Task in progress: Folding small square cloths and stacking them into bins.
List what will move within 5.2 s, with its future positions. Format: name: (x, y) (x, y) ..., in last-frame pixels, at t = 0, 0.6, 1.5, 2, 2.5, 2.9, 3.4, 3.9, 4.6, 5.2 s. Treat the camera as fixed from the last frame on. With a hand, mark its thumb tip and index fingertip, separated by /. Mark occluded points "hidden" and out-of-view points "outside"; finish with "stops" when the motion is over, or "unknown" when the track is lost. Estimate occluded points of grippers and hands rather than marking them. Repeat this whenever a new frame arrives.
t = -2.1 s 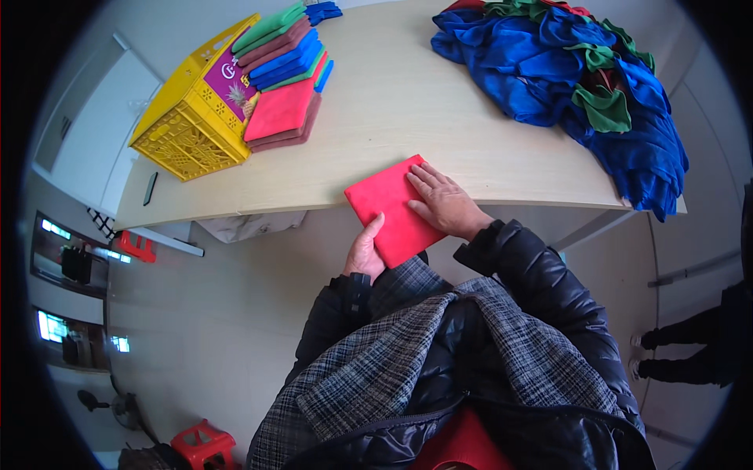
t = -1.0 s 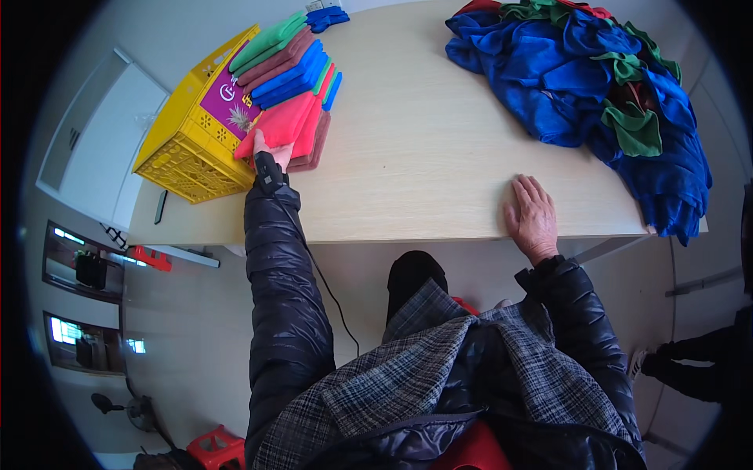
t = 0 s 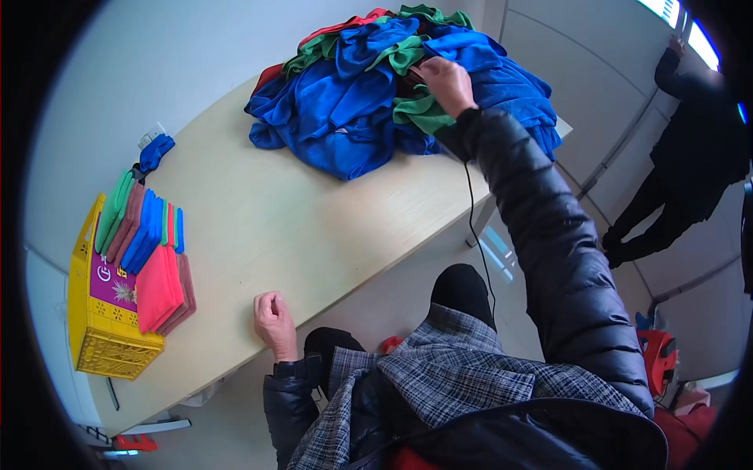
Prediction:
red cloth: (415, 78) (421, 73) (252, 182) (280, 258) (282, 275) (281, 271) (290, 271) (247, 232) (313, 286) (292, 313)
left hand: (277, 298)/(278, 297) (282, 300)/(280, 300) (292, 286)/(262, 272) (235, 299)/(223, 288) (272, 342)/(271, 345) (295, 340)/(295, 336) (172, 343)/(179, 335) (100, 266)/(107, 258) (197, 369)/(195, 364) (257, 291)/(250, 284)
right hand: (423, 66)/(423, 65) (426, 64)/(433, 64) outside/(220, 1) (327, 128)/(320, 137) (355, 251)/(344, 239) (356, 235)/(352, 231) (351, 143)/(348, 153) (421, 53)/(414, 59) (466, 227)/(465, 231) (323, 285)/(304, 280)

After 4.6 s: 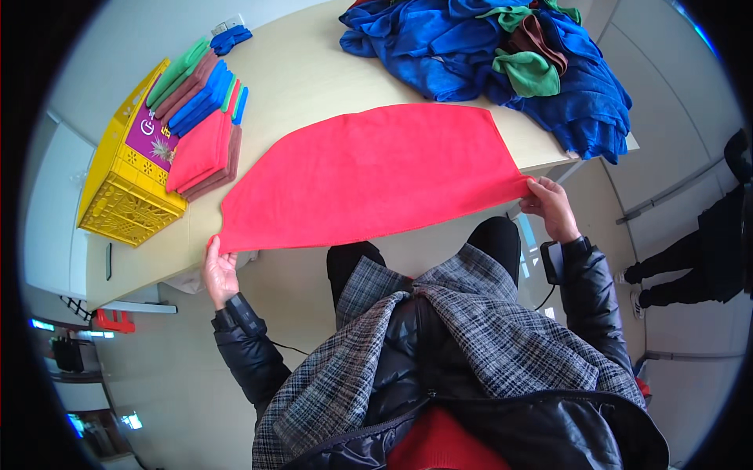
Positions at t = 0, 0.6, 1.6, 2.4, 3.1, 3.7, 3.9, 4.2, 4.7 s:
red cloth: (374, 176) (362, 177) (368, 179) (365, 181) (371, 169) (394, 153) (370, 128) (361, 124) (362, 124)
left hand: (213, 238)/(212, 233) (325, 154)/(319, 146) (359, 168)/(365, 157) (345, 167)/(346, 161) (362, 260)/(353, 260) (209, 179)/(201, 175) (175, 160)/(166, 157) (154, 162)/(152, 158) (202, 85)/(206, 74)
right hand: (530, 178)/(527, 183) (402, 163)/(385, 150) (372, 164)/(363, 151) (367, 158)/(361, 149) (402, 85)/(399, 76) (485, 21)/(474, 17) (504, 14)/(489, 11) (502, 20)/(485, 19) (478, 19)/(469, 15)

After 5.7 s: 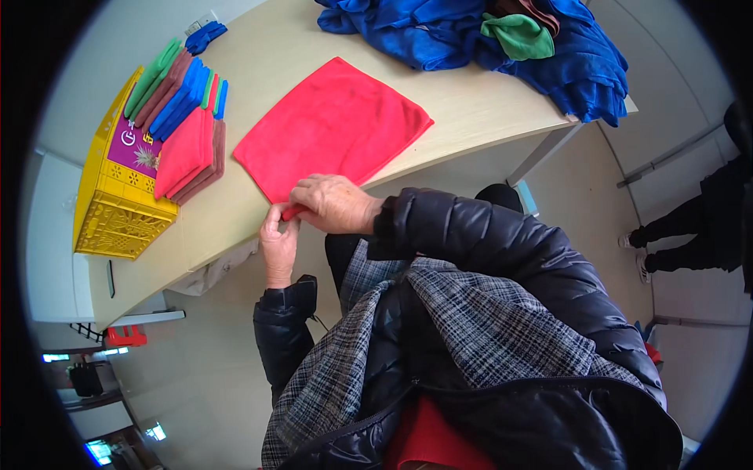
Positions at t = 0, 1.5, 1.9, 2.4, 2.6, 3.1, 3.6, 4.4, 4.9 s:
red cloth: (332, 133) (324, 133) (309, 132) (295, 122) (317, 126) (310, 90) (333, 134) (332, 131) (331, 141)
left hand: (297, 219)/(290, 205) (282, 212)/(277, 209) (226, 190)/(221, 184) (129, 140)/(133, 125) (160, 101)/(168, 92) (233, 166)/(231, 159) (271, 225)/(270, 217) (317, 181)/(295, 158) (311, 139)/(293, 119)
right hand: (306, 213)/(301, 202) (429, 125)/(426, 119) (429, 86)/(425, 83) outside outside (423, 81)/(414, 77) (437, 150)/(432, 145) (380, 144)/(386, 112) (334, 122)/(339, 92)

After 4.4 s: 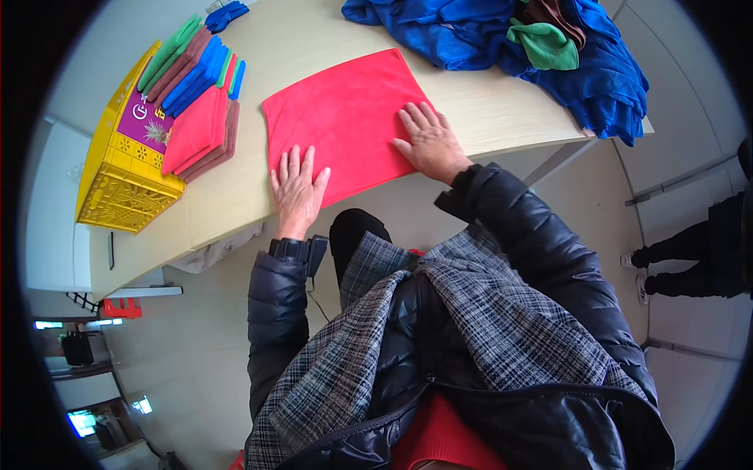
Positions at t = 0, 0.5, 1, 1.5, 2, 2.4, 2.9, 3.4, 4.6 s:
red cloth: (347, 125) (345, 134) (350, 130) (346, 133) (359, 132) (345, 128) (350, 126) (356, 130) (354, 144)
left hand: (327, 173)/(307, 148) (324, 130)/(308, 109) (295, 130)/(278, 113) (322, 98)/(309, 84) (298, 102)/(281, 93) (309, 135)/(289, 118) (316, 157)/(297, 139) (295, 175)/(276, 156) (283, 229)/(286, 217)
right hand: (394, 142)/(403, 110) (350, 116)/(356, 86) (383, 83)/(393, 60) (340, 88)/(346, 67) (384, 75)/(396, 55) (373, 122)/(378, 90) (400, 138)/(406, 109) (448, 136)/(455, 111) (456, 169)/(445, 153)

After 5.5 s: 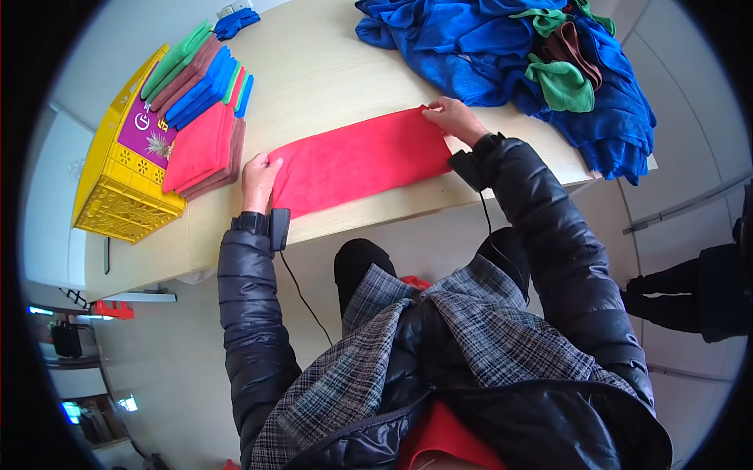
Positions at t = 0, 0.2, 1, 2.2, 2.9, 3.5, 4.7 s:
red cloth: (359, 159) (361, 161) (360, 172) (371, 178) (369, 168) stops
left hand: (281, 160)/(279, 160) (281, 178)/(274, 169) (282, 217)/(265, 203) (299, 205)/(291, 189) (321, 187)/(302, 164) (362, 183)/(349, 157) (341, 173)/(320, 152)
right hand: (420, 114)/(427, 110) (433, 136)/(440, 126) (446, 156)/(445, 137) (448, 160)/(449, 137) (416, 149)/(426, 122) (377, 174)/(379, 146) (391, 157)/(399, 129)

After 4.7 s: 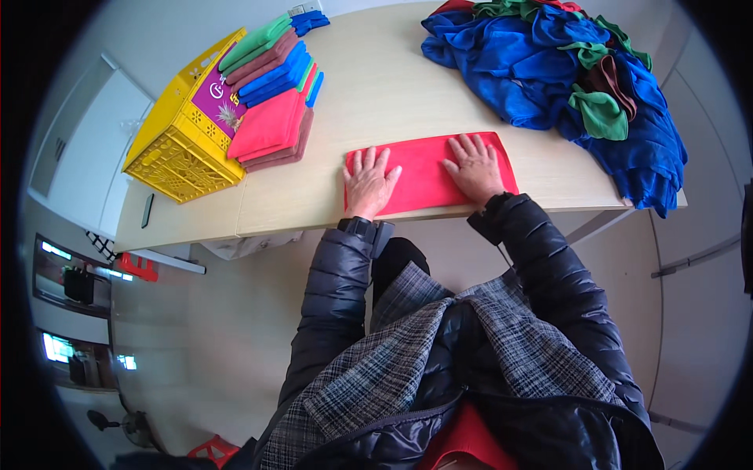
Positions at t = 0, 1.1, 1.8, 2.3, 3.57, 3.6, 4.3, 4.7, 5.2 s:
red cloth: (426, 173) (419, 173) (431, 173) (428, 174) (404, 189) (401, 190) (407, 181) (451, 171) (459, 172)
left hand: (398, 169)/(381, 148) (410, 186)/(394, 164) (360, 193)/(345, 174) (368, 172)/(354, 157) (328, 173)/(338, 168) (326, 173)/(336, 168) (353, 133)/(360, 134) (445, 132)/(443, 139) (462, 139)/(458, 146)
right hand: (445, 162)/(454, 139) (425, 185)/(427, 159) (502, 180)/(510, 159) (429, 178)/(434, 150) unknown

